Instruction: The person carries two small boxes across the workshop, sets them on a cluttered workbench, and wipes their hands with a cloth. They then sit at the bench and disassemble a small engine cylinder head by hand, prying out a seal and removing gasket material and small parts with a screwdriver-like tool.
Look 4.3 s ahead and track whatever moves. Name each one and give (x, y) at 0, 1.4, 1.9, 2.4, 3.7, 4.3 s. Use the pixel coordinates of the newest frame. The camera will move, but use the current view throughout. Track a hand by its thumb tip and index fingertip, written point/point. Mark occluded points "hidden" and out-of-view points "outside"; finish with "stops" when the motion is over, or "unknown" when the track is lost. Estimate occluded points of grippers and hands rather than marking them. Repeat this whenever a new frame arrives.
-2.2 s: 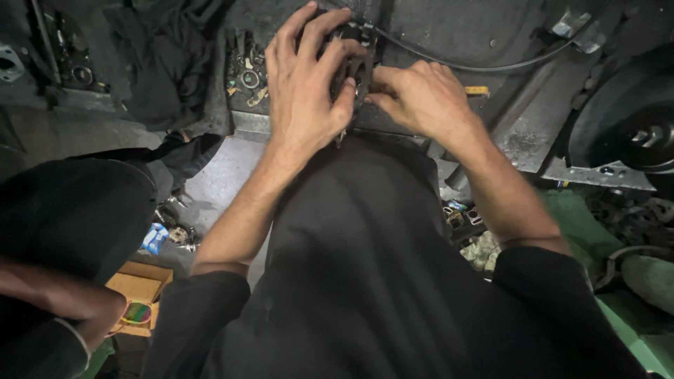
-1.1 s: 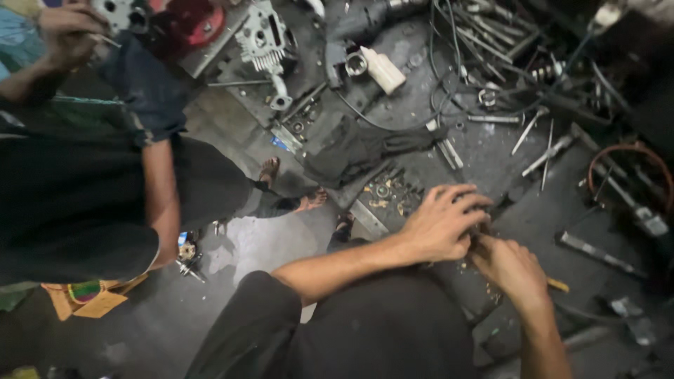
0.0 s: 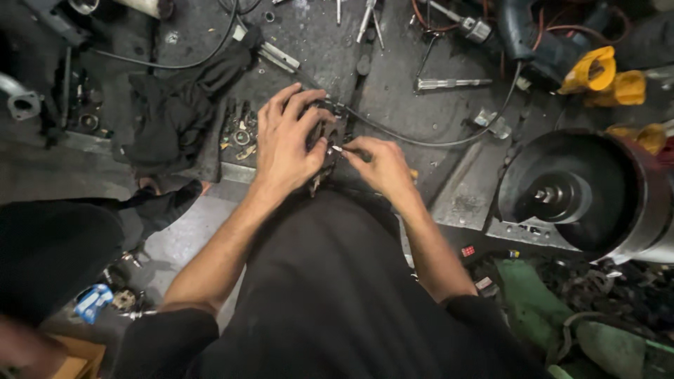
small engine cylinder head: (320, 142) (315, 137) (327, 139) (338, 148) stops
thin yellow-handled scraping tool: (345, 153) (389, 142) (378, 144) (350, 161) (358, 161) (360, 157)
left hand: (322, 143)/(328, 119) (291, 146)/(297, 85) (321, 169)/(308, 140) (336, 198)/(320, 133) (326, 118)/(332, 112) (326, 117)/(333, 113)
right hand: (344, 153)/(347, 144) (370, 141)/(372, 140) (367, 141)/(369, 139) (343, 163)/(347, 154) (355, 157)/(356, 151) (349, 157)/(352, 151)

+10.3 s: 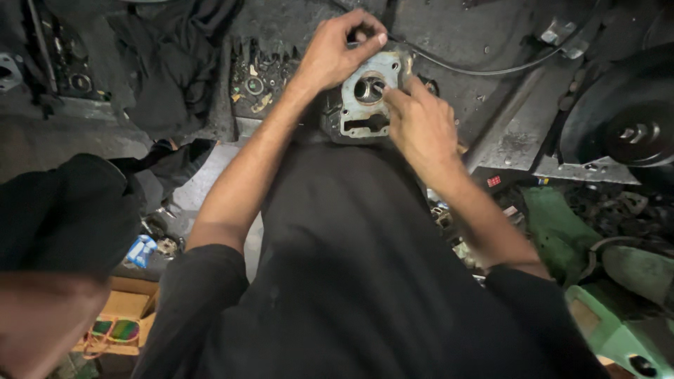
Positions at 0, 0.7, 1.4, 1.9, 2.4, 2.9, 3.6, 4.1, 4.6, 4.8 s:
small engine cylinder head: (369, 95) (367, 94) (366, 92) (333, 59) (339, 56) (310, 75) (304, 75) (300, 77) stops
thin yellow-handled scraping tool: (390, 98) (388, 97) (424, 95) (407, 109) (375, 88) (349, 98) (349, 87) (353, 95) (345, 79) (340, 84)
left hand: (383, 40)/(380, 31) (383, 36)/(380, 29) (383, 47)/(369, 42) (337, 73)/(334, 70) (353, 35)/(368, 7) (328, 61)/(320, 32) (321, 58)/(319, 38) (316, 60)/(316, 38) (310, 61)/(309, 41) (309, 62)/(308, 42)
right hand: (391, 109)/(385, 96) (398, 104)/(388, 97) (418, 105)/(414, 89) (391, 112)/(392, 99) (367, 93)/(369, 78) (343, 105)/(343, 94) (339, 96)/(343, 84) (340, 93)/(341, 81) (340, 88)/(340, 77) (335, 95)/(338, 83)

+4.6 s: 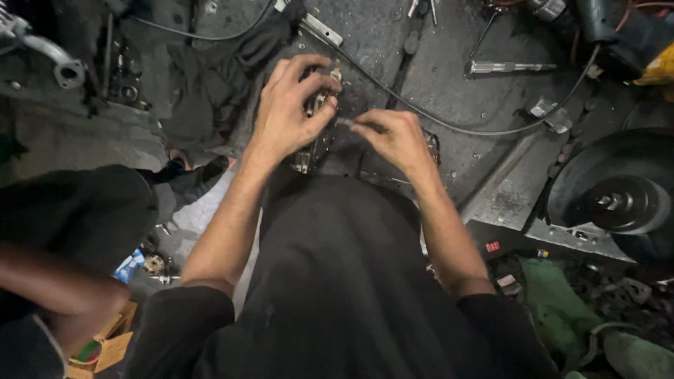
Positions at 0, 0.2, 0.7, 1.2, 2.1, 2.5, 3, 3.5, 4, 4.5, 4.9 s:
thin yellow-handled scraping tool: (358, 124) (353, 127) (347, 137) (347, 133) (345, 135) (348, 134) (342, 132) (349, 133) (346, 136) stops
left hand: (331, 103)/(332, 87) (330, 104)/(331, 88) (317, 98)/(318, 82) (318, 98)/(320, 84) (312, 97)/(313, 82) stops
right hand: (353, 131)/(354, 122) (348, 136)/(351, 127) (341, 132)/(346, 124) (337, 138)/(346, 131) (335, 136)/(345, 129) (334, 140)/(346, 135) (336, 130)/(347, 125) (337, 140)/(349, 132) (337, 133)/(349, 128) (334, 141)/(345, 138) (331, 141)/(341, 138)

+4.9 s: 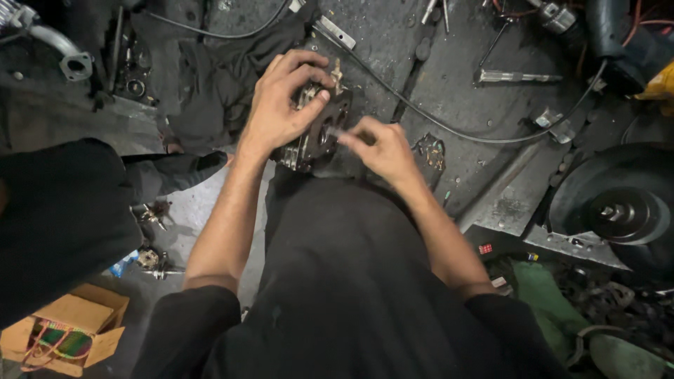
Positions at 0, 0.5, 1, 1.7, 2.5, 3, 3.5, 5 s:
small engine cylinder head: (319, 122) (318, 123) (320, 123) (330, 121) (333, 125) stops
thin yellow-handled scraping tool: (352, 137) (352, 134) (361, 130) (362, 135) (362, 133) (357, 139) (367, 142) (435, 127)
left hand: (325, 98)/(325, 85) (324, 96)/(327, 83) (328, 98)/(330, 84) (347, 97)/(345, 85) (333, 89)/(331, 83) (331, 91)/(329, 84) (328, 91)/(326, 86) (339, 91)/(335, 83)
right hand: (340, 142)/(350, 140) (347, 136)/(358, 133) (349, 140)/(362, 133) (353, 139)/(368, 138) (355, 136)/(368, 141) (351, 140)/(364, 142) (355, 145)/(370, 147) (366, 140)/(366, 126)

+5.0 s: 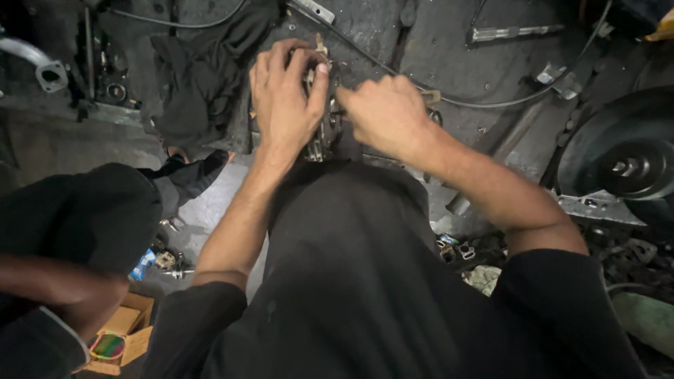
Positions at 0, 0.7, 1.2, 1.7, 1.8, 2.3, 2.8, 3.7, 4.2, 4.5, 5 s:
small engine cylinder head: (322, 105) (321, 106) (318, 108) (319, 109) (318, 110) (319, 110) (309, 107) (334, 115) (334, 116) stops
thin yellow-handled scraping tool: (428, 96) (369, 109) (361, 118) (361, 109) (357, 114) (355, 107) (367, 96) (360, 131) (350, 141) (358, 133) (358, 139)
left hand: (322, 69)/(317, 61) (327, 70)/(319, 59) (320, 72)/(304, 43) (318, 72)/(310, 56) (316, 71)/(309, 57) (318, 71)/(314, 64) (291, 68)/(287, 51) (310, 119)/(308, 107) (313, 101)/(316, 69) (321, 109)/(328, 72) (320, 127)/(344, 80)
right hand: (357, 118)/(355, 104) (357, 118)/(367, 107) (350, 127)/(355, 118) (346, 119)/(358, 106) (345, 119)/(359, 107) (347, 112)/(353, 105) (356, 101)/(356, 96) (350, 134)/(357, 125) (344, 145)/(349, 140) (352, 142)/(360, 141) (350, 138)/(357, 135)

